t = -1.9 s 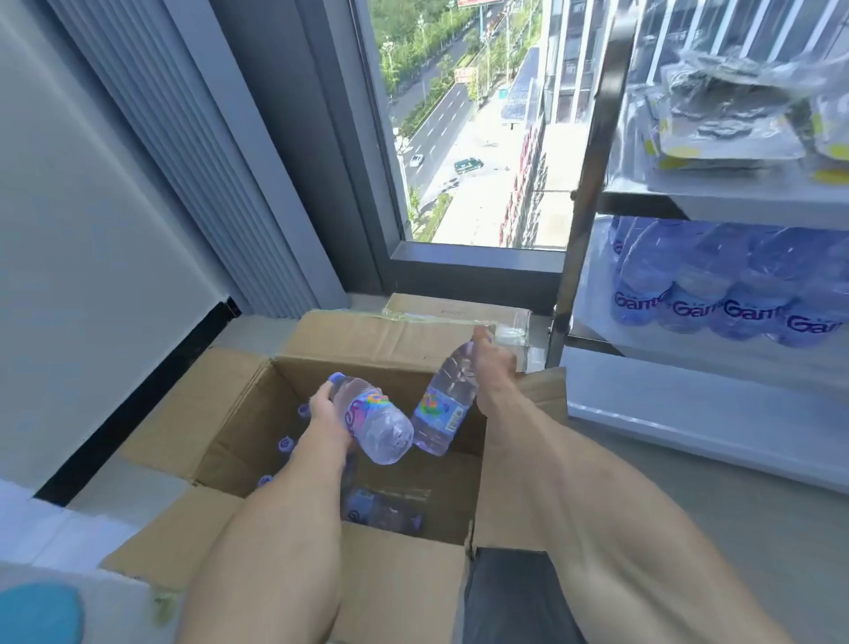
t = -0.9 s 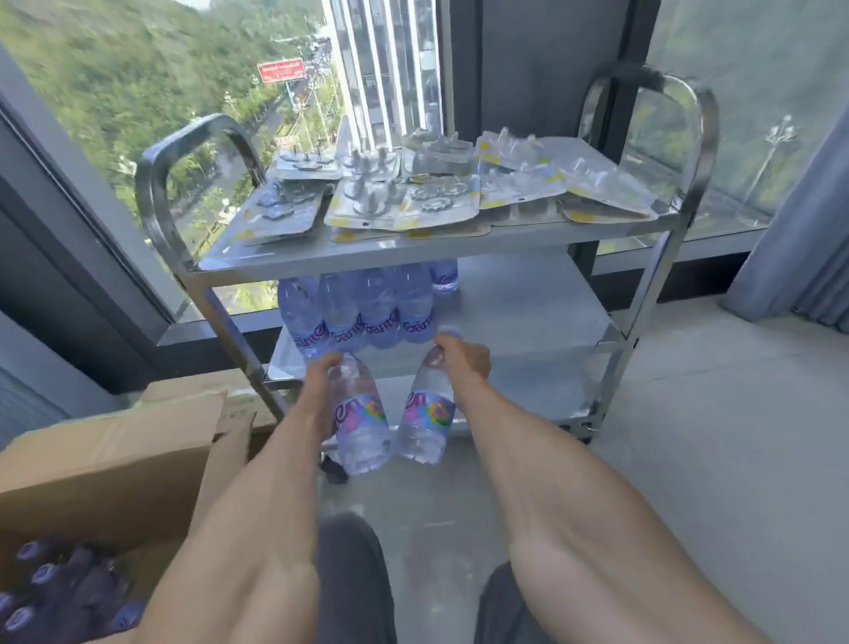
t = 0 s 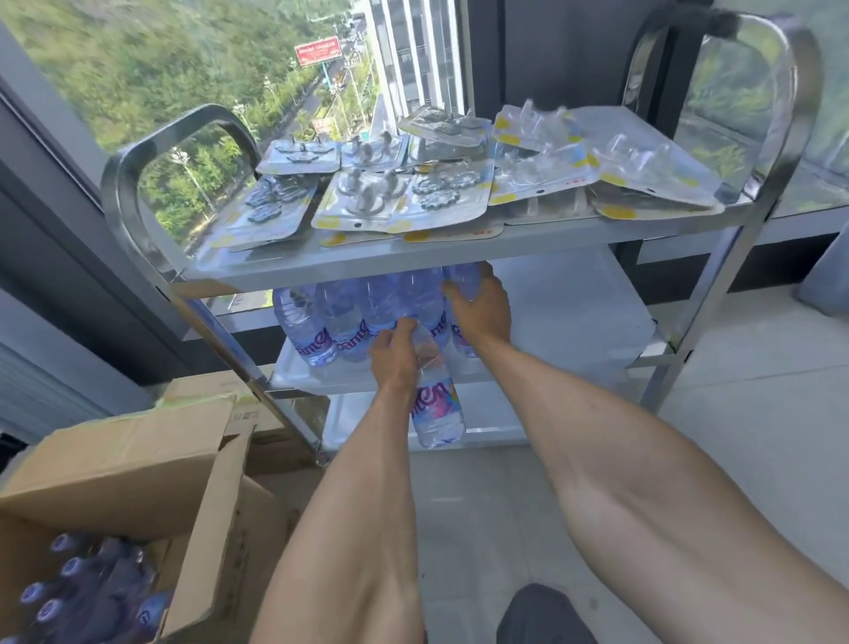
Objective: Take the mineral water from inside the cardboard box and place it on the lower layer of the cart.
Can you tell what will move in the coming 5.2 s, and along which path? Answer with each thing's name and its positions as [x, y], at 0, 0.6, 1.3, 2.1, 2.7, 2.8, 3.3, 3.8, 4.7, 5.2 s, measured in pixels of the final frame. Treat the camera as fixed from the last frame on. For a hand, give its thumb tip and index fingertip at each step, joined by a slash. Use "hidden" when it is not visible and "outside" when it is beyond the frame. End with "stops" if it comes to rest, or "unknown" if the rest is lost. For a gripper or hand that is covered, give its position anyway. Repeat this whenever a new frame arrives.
clear water bottle with blue cap: [463, 305] [466, 296] [476, 296] [463, 293] [460, 284] [462, 283] [460, 277] [459, 283] hidden hidden
clear water bottle with blue cap: [434, 396] [477, 385] [529, 292] [530, 289] [530, 289] [530, 289] [530, 289] [529, 290] [464, 290] [461, 294]
left hand: [413, 322]/[416, 340] [469, 306]/[453, 324] [488, 313]/[457, 296] [383, 335]/[355, 331] [404, 320]/[330, 328] [401, 323]/[329, 330] [400, 326]/[330, 330] [417, 341]/[356, 320] [406, 347]/[370, 306] [405, 352]/[371, 307]
right hand: [446, 280]/[468, 266] [460, 401]/[469, 381] [511, 316]/[536, 296] [461, 327]/[480, 316] [458, 318]/[481, 304] [458, 315]/[486, 299] [462, 303]/[488, 284] [511, 333]/[542, 321] [442, 312]/[481, 309] [432, 306]/[475, 297]

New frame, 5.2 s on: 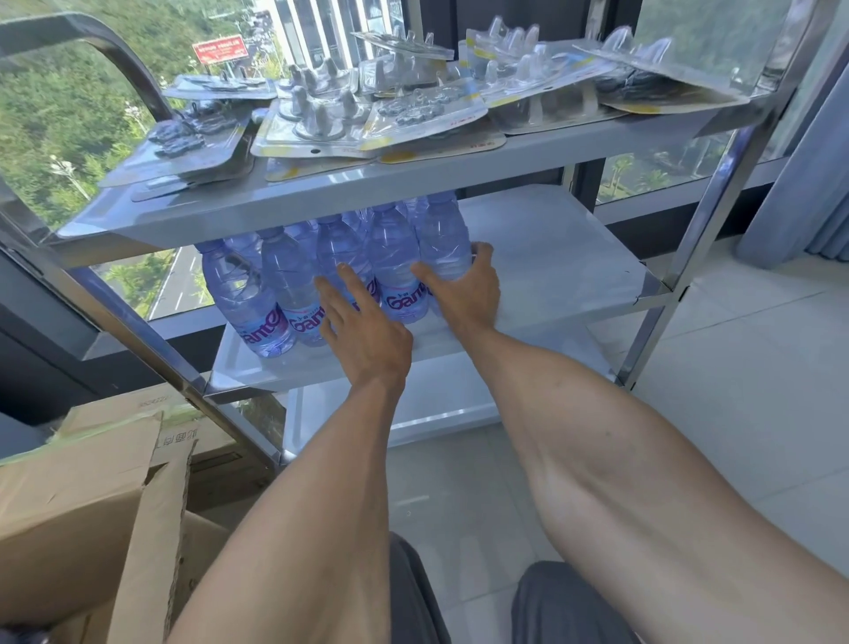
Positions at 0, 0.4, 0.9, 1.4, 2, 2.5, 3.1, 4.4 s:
left hand: [384, 324]/[337, 270] [385, 325]/[339, 269] [381, 323]/[338, 267] [366, 326]/[306, 302] [363, 329]/[284, 315] [364, 326]/[285, 314] [249, 419]/[234, 413] outside
right hand: [414, 261]/[460, 251] [429, 261]/[458, 260] [430, 271]/[458, 263] [439, 285]/[458, 263] [429, 300]/[456, 278] [433, 306]/[469, 269] [363, 363]/[372, 338] [89, 583]/[102, 550]

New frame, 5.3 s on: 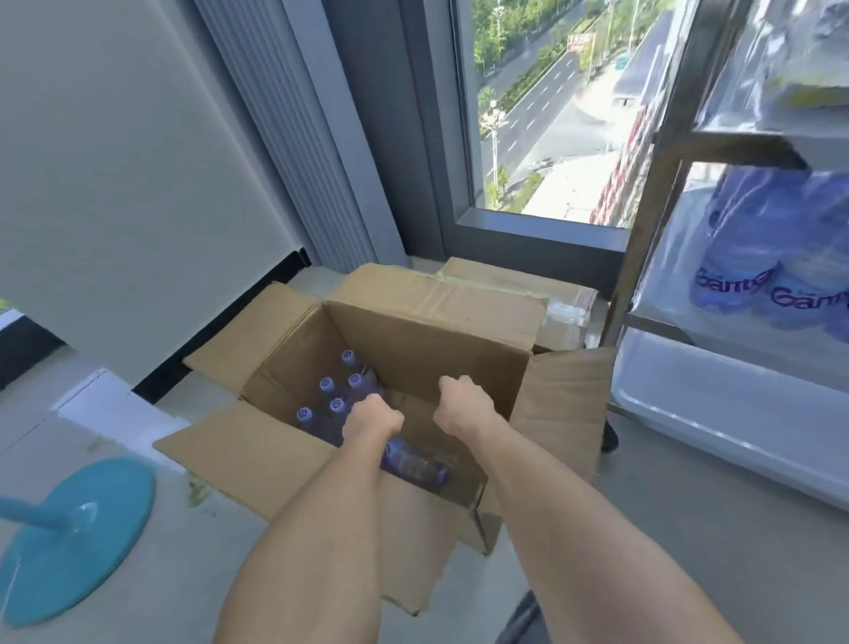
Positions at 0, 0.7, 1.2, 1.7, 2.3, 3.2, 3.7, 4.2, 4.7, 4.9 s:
clear water bottle with blue cap: [414, 465] [394, 446] [406, 453] [394, 451] [423, 367] outside outside outside outside outside
left hand: [391, 415]/[376, 409] [367, 407]/[335, 399] [385, 412]/[333, 396] [373, 418]/[337, 404] [407, 366]/[407, 383] outside outside outside outside outside
right hand: [444, 404]/[447, 394] [434, 462]/[441, 454] [425, 487]/[429, 481] [417, 476]/[415, 479] [465, 313]/[472, 335] outside outside outside outside outside

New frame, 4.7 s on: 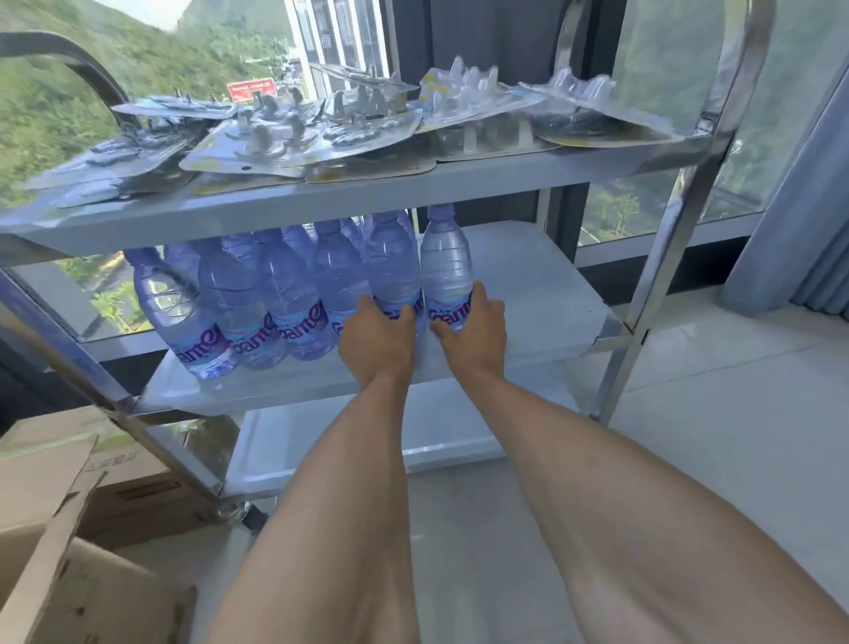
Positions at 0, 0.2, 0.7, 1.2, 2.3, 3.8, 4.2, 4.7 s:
clear water bottle with blue cap: [447, 271] [444, 259] [440, 253] [437, 250] [432, 234] [429, 250] stops
left hand: [401, 303]/[378, 315] [401, 301]/[377, 311] [400, 323]/[385, 331] [395, 320]/[375, 332] [397, 312]/[323, 295] outside outside outside
right hand: [434, 324]/[460, 302] [436, 298]/[460, 286] [453, 300]/[455, 298] [432, 304]/[444, 275] [434, 289]/[431, 270] outside outside outside

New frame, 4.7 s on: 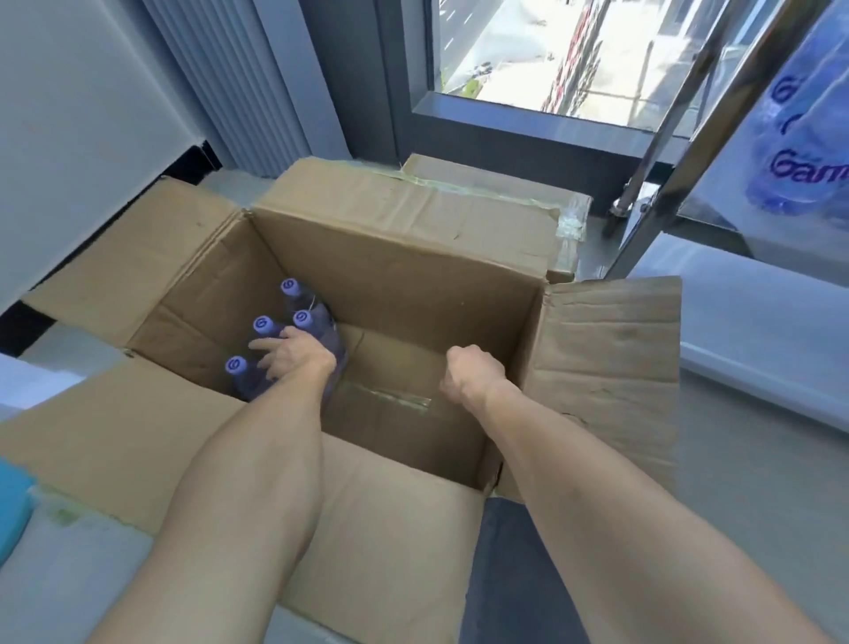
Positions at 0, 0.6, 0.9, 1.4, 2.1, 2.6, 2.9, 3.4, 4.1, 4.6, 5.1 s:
clear water bottle with blue cap: [292, 359] [387, 365] [442, 291] outside outside outside outside outside outside stops
clear water bottle with blue cap: [320, 333] [320, 333] [320, 333] [320, 333] [320, 333] [320, 333] [320, 333] [320, 333] [320, 333] [320, 333] [323, 351]
left hand: [312, 356]/[280, 340] [376, 336]/[367, 336] [421, 209]/[403, 216] outside outside outside outside outside outside [501, 290]/[462, 259] [332, 330]/[300, 312]
right hand: [457, 375]/[456, 374] [422, 380]/[430, 350] [426, 308]/[457, 278] outside outside outside outside outside outside [687, 261]/[684, 214] [432, 385]/[428, 370]

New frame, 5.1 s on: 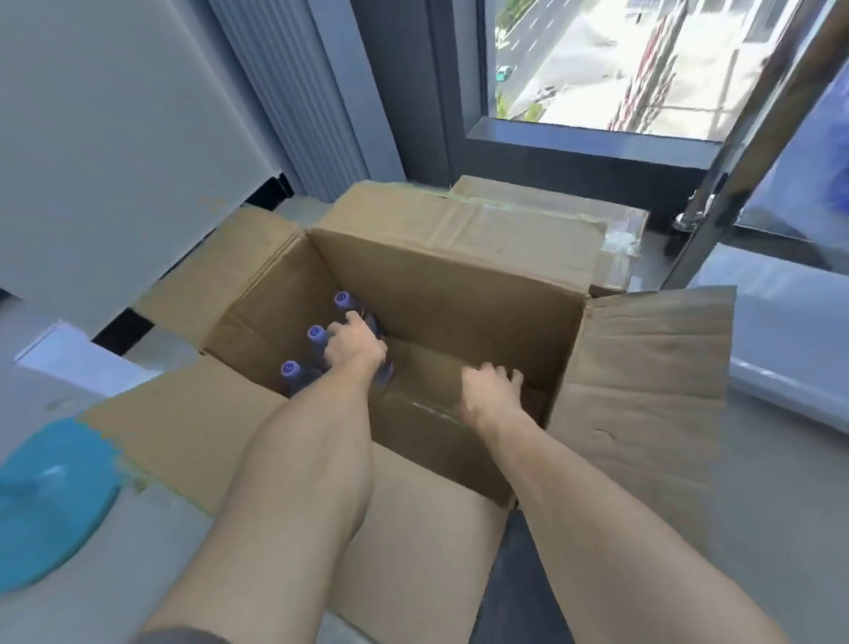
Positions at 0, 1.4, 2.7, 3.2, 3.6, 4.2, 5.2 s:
clear water bottle with blue cap: [369, 361] [702, 226] hidden outside outside outside outside
left hand: [376, 340]/[348, 322] [608, 160]/[585, 214] outside outside outside outside outside
right hand: [469, 398]/[467, 383] [696, 133]/[666, 190] unknown

